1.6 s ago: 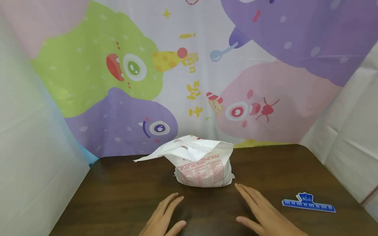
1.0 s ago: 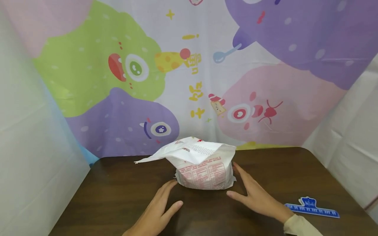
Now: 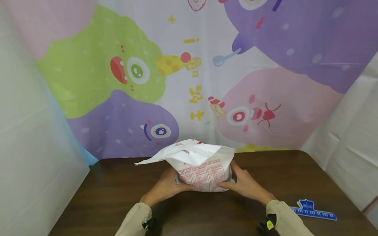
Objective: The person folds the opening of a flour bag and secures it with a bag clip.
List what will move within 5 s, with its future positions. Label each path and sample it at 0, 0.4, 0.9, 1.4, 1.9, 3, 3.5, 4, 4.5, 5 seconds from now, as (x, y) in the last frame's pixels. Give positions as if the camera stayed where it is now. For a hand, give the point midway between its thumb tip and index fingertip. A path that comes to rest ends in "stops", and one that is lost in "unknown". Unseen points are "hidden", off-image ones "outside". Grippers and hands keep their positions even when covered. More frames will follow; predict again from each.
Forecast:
white flour bag with red print: (201, 166) (202, 168) (203, 172) (204, 176) (206, 180) (207, 184) stops
left hand: (190, 171) (190, 174) (190, 177) (191, 181) (192, 184) (185, 188) (182, 200) (179, 195) (187, 180) (185, 170)
right hand: (217, 168) (219, 170) (221, 173) (223, 179) (224, 184) (237, 177) (236, 169) (232, 176) (231, 175) (226, 166)

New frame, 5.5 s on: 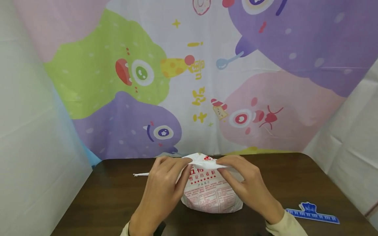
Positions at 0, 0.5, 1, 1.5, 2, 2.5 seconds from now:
white flour bag with red print: (209, 184) (206, 181) (206, 181) (206, 177) (206, 174) (207, 170)
left hand: (189, 162) (164, 158) (155, 160) (157, 148) (162, 156) (165, 149)
right hand: (215, 164) (217, 157) (217, 156) (223, 153) (226, 149) (233, 147)

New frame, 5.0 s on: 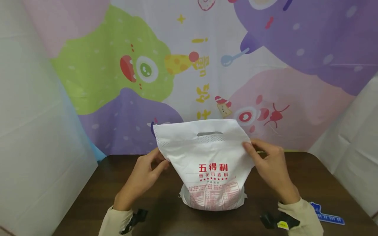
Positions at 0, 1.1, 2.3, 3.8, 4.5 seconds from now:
white flour bag with red print: (210, 167) (214, 171) (214, 173) (215, 177) (215, 179)
left hand: (168, 158) (219, 134) (219, 134) (213, 138) (210, 143)
right hand: (240, 143) (239, 145) (242, 156) (244, 164) (226, 158)

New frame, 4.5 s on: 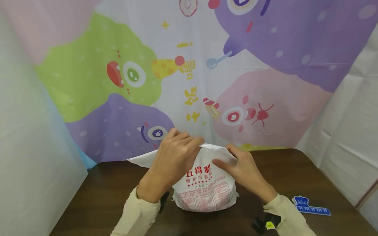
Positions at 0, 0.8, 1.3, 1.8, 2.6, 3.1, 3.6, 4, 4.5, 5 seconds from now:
left hand: (197, 144) (192, 146) (186, 146) (184, 153) (186, 156) (196, 168) (188, 158) (185, 157) (184, 159) (183, 162)
right hand: (214, 158) (227, 159) (232, 160) (230, 160) (228, 164) (227, 158) stops

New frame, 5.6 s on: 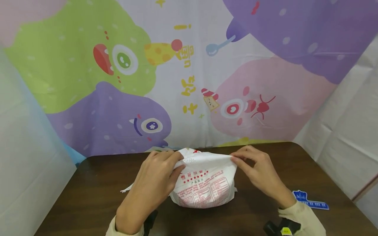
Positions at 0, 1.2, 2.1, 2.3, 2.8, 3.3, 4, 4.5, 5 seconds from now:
left hand: (182, 162) (184, 159) (190, 160) (190, 159) (188, 163) (189, 163) (188, 163) (186, 165) (187, 166)
right hand: (227, 157) (215, 157) (198, 158) (197, 158) (198, 158) (199, 159) (205, 159) (208, 161) (213, 162)

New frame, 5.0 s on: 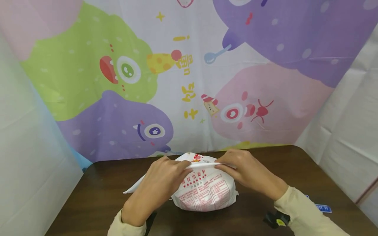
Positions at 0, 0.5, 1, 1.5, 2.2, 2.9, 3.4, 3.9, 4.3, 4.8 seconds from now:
right hand: (212, 165) (217, 164) (221, 163) (225, 161) (224, 160) (197, 165) (198, 164) (201, 168) (205, 166) (210, 165)

